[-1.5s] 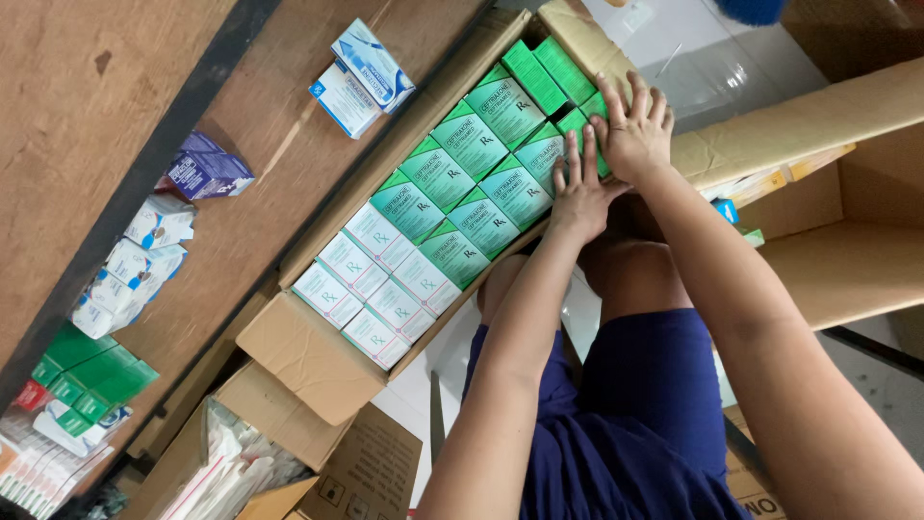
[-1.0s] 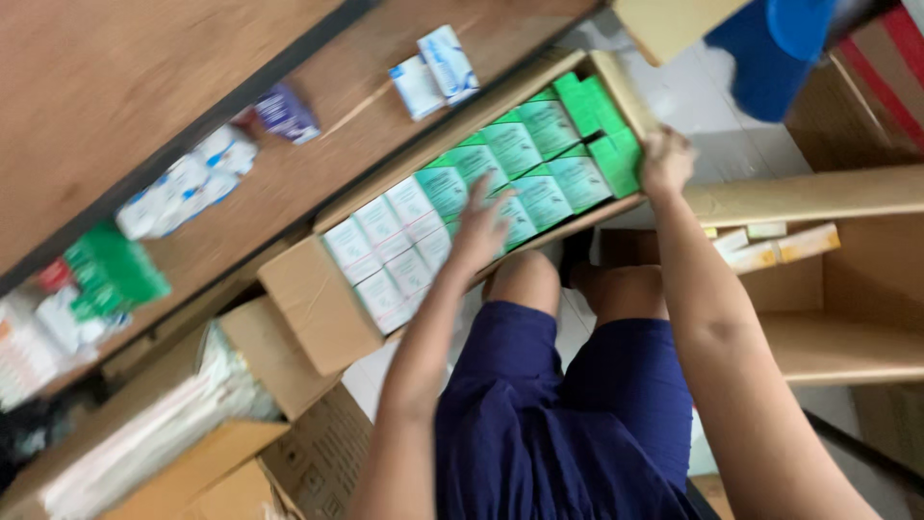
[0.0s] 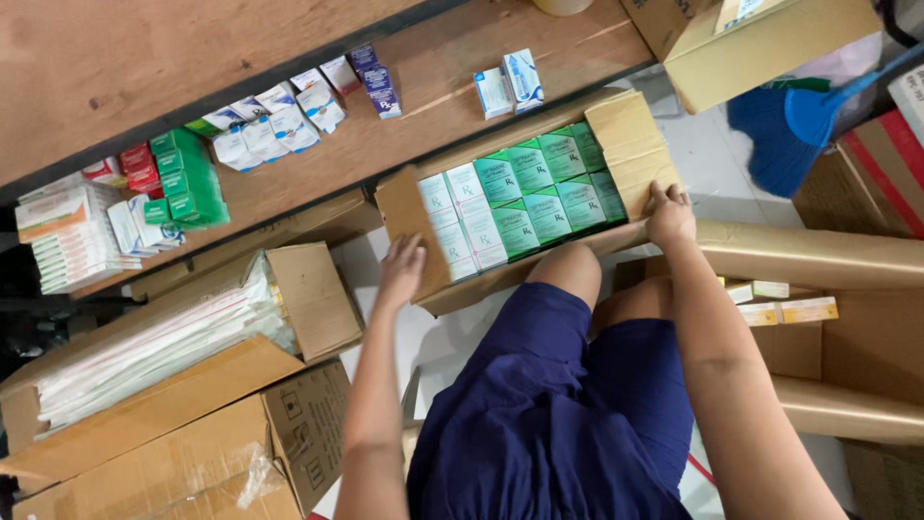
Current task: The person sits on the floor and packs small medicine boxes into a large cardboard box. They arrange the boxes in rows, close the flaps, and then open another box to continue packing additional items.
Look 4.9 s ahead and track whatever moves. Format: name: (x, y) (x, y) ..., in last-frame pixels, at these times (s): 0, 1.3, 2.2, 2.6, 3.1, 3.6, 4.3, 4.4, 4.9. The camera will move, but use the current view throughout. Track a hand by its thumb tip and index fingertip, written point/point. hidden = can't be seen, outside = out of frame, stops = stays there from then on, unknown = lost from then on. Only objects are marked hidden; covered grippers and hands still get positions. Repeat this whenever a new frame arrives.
long cardboard carton with printed tape: (523, 205) (535, 202) (529, 198) (532, 209) (529, 197) (527, 194) (538, 194) (535, 192) (537, 217)
left hand: (423, 246)/(418, 231) (426, 285)/(400, 284) (420, 269)/(398, 277) (423, 270)/(394, 278) (402, 267)/(412, 275) (415, 287)/(401, 286) (391, 175)/(371, 180) (397, 180)/(378, 188) (402, 245)/(385, 248)
right hand: (656, 210)/(652, 178) (650, 194)/(699, 192) (627, 216)/(662, 256) (640, 229)/(691, 243) (656, 229)/(693, 200) (642, 179)/(651, 171) (583, 173)/(607, 152) (582, 176)/(605, 155) (585, 196)/(601, 171)

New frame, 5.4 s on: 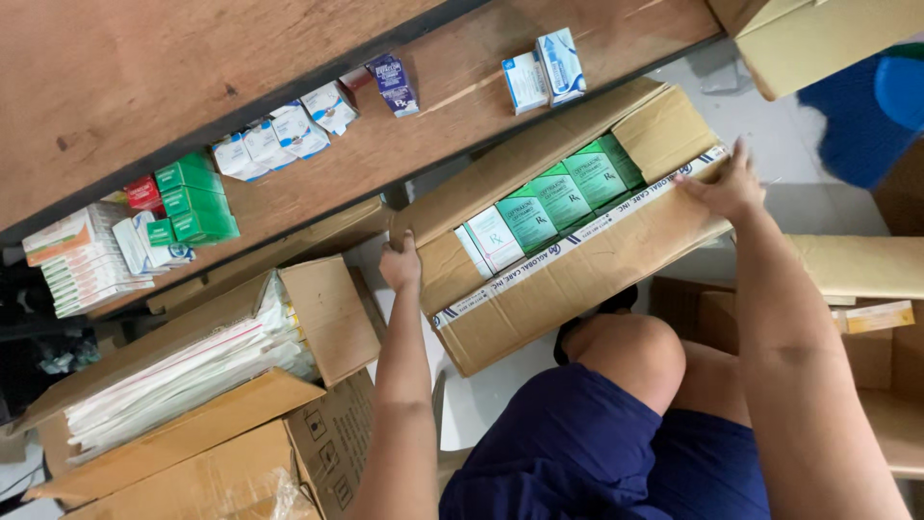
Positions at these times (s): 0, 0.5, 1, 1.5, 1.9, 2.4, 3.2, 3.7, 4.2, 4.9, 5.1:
long cardboard carton with printed tape: (563, 224) (568, 234) (572, 260) (574, 263) (598, 238) (691, 179) (769, 176) (779, 146) (781, 149) (776, 146) (793, 148)
left hand: (409, 231)/(395, 242) (409, 221)/(393, 225) (415, 257)/(406, 248) (419, 277)/(407, 271) (428, 259)/(428, 256) (527, 187)/(508, 176) (606, 206)/(570, 184) (618, 213)/(572, 193) stops
right hand: (676, 179)/(737, 140) (684, 223)/(739, 207) (682, 234)/(746, 218) (695, 235)/(761, 251) (706, 231)/(774, 258) (800, 199)/(865, 234) (909, 171)/outside (775, 65)/(853, 46) (847, 16)/(849, 29) (770, 68)/(797, 34) unknown

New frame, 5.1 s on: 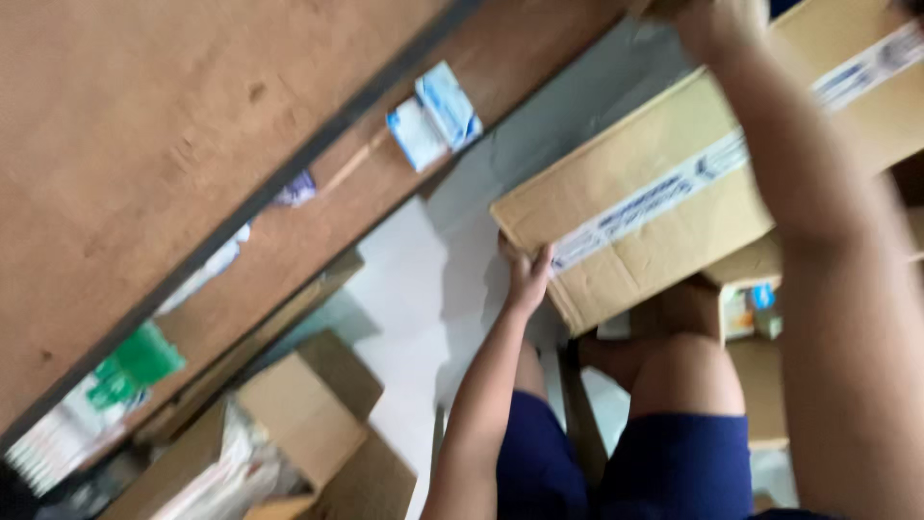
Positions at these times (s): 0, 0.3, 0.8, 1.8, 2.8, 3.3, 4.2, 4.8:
long cardboard carton with printed tape: (715, 162) (710, 166) (713, 137) (717, 97) (597, 212) stops
large deep open cardboard box: (780, 325) (780, 325) (780, 325) (780, 325) (784, 438) (746, 442) (692, 449) (748, 424)
left hand: (549, 245)/(504, 226) (543, 243)/(499, 225) (536, 216)/(494, 200) (584, 194)/(581, 160) (611, 347)/(604, 319) (574, 337)/(562, 315) (227, 441)/(192, 426) (567, 352)/(558, 323)

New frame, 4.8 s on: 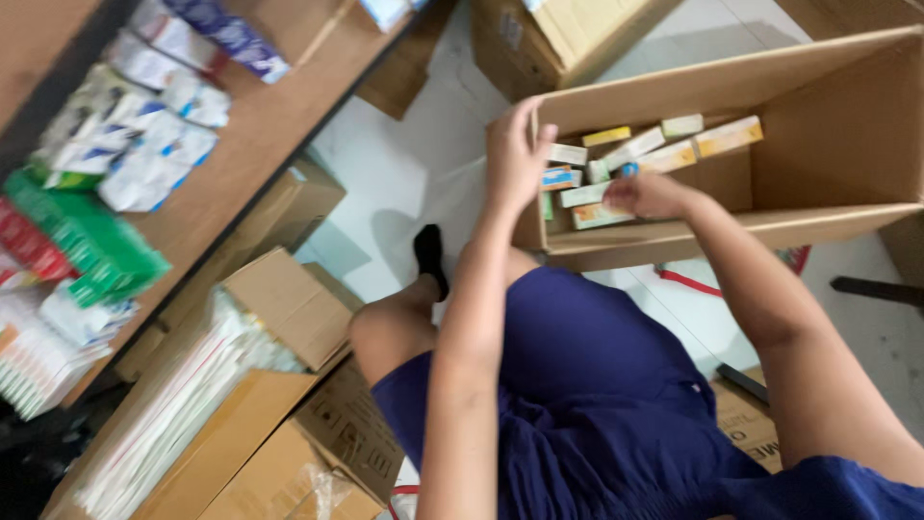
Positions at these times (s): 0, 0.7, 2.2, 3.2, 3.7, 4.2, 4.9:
large deep open cardboard box: (722, 152) (720, 148) (690, 178) stops
left hand: (546, 123)/(533, 96) (576, 116)/(568, 104) (598, 71)/(584, 58) (597, 71)/(582, 60) (601, 73)/(588, 62) (628, 77)/(620, 74) (627, 76)/(618, 70)
right hand: (610, 199)/(608, 196) (585, 203)/(583, 189) (559, 164)/(564, 150) (571, 197)/(564, 185) (550, 188)/(558, 190) (596, 185)/(587, 167) (581, 196)/(575, 188)

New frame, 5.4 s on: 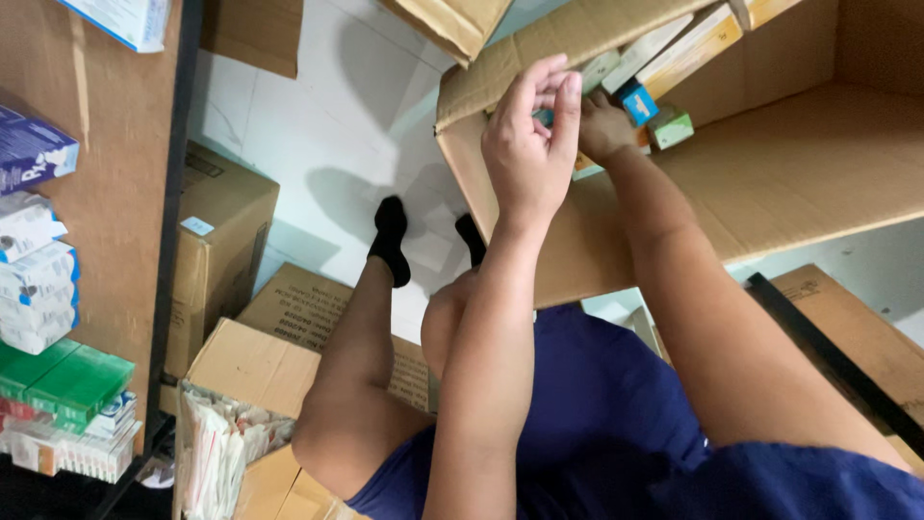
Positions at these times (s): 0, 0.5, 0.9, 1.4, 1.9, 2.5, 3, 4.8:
large deep open cardboard box: (707, 123) (707, 123) (707, 123) (707, 123) (707, 123) (707, 123) (707, 123) (790, 116)
blue and orange medicine box: (638, 104) (638, 104) (653, 96) (584, 177) hidden hidden hidden outside
yellow and white medicine pack: (689, 52) (689, 52) (689, 52) (689, 52) (723, 37) (693, 39) (708, 52) outside
left hand: (576, 79)/(562, 60) (570, 82)/(558, 64) (568, 74)/(557, 57) (571, 73)/(560, 57) (571, 75)/(561, 61) (579, 67)/(566, 51) (573, 72)/(563, 58) (482, 153)/(434, 128)
right hand: (577, 127)/(578, 121) (571, 156)/(613, 122) (614, 124)/(640, 100) (547, 145)/(546, 131) (640, 58)/(647, 21) (628, 81)/(664, 30) (644, 77)/(711, 83) (864, 52)/(893, 26)

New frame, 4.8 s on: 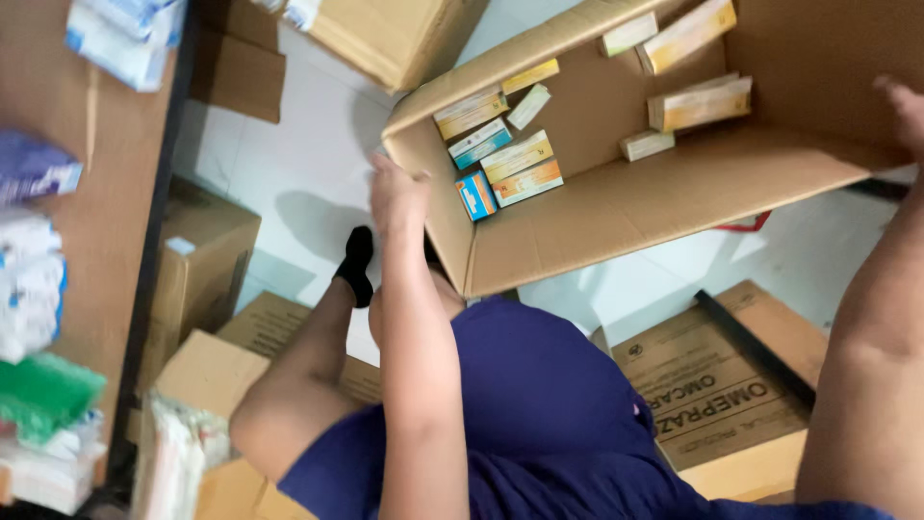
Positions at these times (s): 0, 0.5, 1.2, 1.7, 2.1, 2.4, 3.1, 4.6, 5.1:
large deep open cardboard box: (650, 130) (656, 241) outside outside outside outside stops
yellow and white medicine pack: (700, 104) (700, 104) (700, 104) (700, 104) (700, 104) (700, 104) (464, 183) (438, 349) (459, 457)
yellow and white medicine pack: (687, 36) (687, 36) (687, 36) (687, 36) outside (361, 410) (392, 445) (460, 442) (399, 435)
left hand: (424, 170)/(385, 151) (402, 195)/(374, 161) outside outside (382, 477)/(336, 443) (328, 359)/(279, 321) (393, 426)/(363, 355) (414, 349)/(366, 316) (299, 479)/(283, 459)
right hand: (711, 88)/(729, 70) (728, 90)/(759, 56) (746, 265)/(797, 216) unknown

